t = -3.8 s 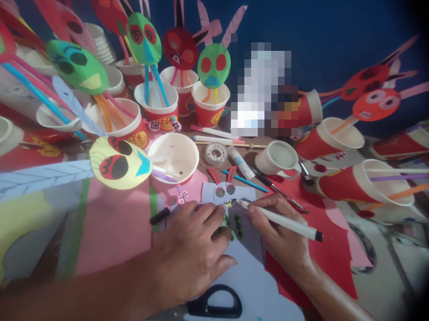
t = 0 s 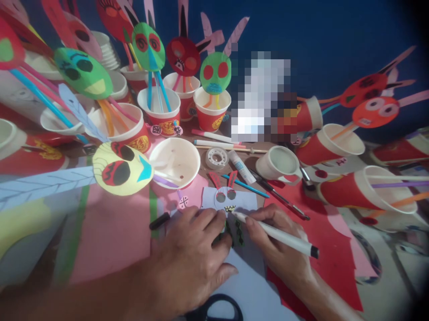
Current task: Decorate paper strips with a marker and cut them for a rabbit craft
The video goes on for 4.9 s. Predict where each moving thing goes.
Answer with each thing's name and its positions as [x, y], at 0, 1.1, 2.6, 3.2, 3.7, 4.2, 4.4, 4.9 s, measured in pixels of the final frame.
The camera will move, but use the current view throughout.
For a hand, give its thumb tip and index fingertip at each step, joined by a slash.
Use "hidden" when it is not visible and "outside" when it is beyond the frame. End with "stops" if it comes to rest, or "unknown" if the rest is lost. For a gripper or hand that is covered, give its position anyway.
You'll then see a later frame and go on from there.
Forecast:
white marker with black end: [276, 234] [283, 233] [289, 232] [279, 235] [276, 245] [261, 291] [265, 288] [283, 239]
left hand: [238, 265]/[230, 240] [238, 264]/[229, 241] [238, 264]/[230, 240] [237, 264]/[232, 244] [212, 259]/[228, 250] [152, 310]/[173, 318] [155, 292]/[162, 309] unknown
right hand: [248, 217]/[251, 226] [255, 215]/[259, 222] [262, 217]/[265, 203] [260, 219]/[249, 219] [257, 226]/[248, 229] [250, 265]/[237, 279] [252, 265]/[239, 276] [254, 231]/[249, 214]

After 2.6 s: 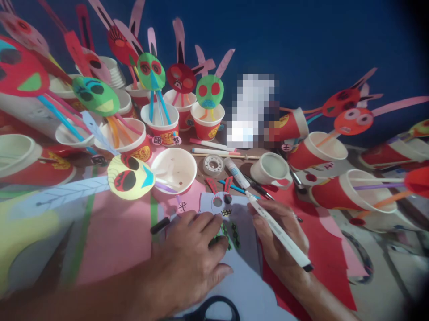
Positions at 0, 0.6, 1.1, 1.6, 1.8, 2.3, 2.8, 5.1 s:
white marker with black end: [280, 233] [271, 236] [268, 246] [254, 289] [258, 286] [276, 240] [272, 250] hidden
left hand: [234, 265]/[227, 243] [232, 265]/[228, 247] [209, 260]/[225, 252] [154, 305]/[173, 312] [157, 290]/[163, 304] unknown
right hand: [256, 220]/[258, 206] [253, 222]/[244, 221] [251, 229]/[242, 232] [245, 265]/[232, 277] [247, 265]/[233, 275] [249, 234]/[244, 218] [247, 238]/[240, 225] unknown

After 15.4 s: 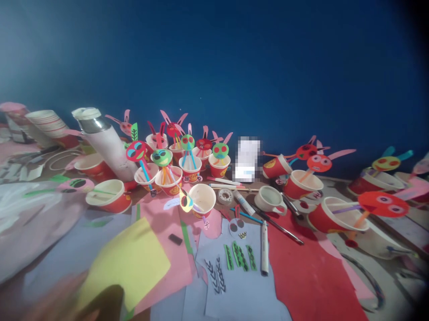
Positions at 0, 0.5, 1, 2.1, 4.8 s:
yellow paper sheet: hidden hidden [225, 265] [242, 234] [237, 295]
black-handled scissors: hidden hidden [292, 228] [291, 220] [296, 257]

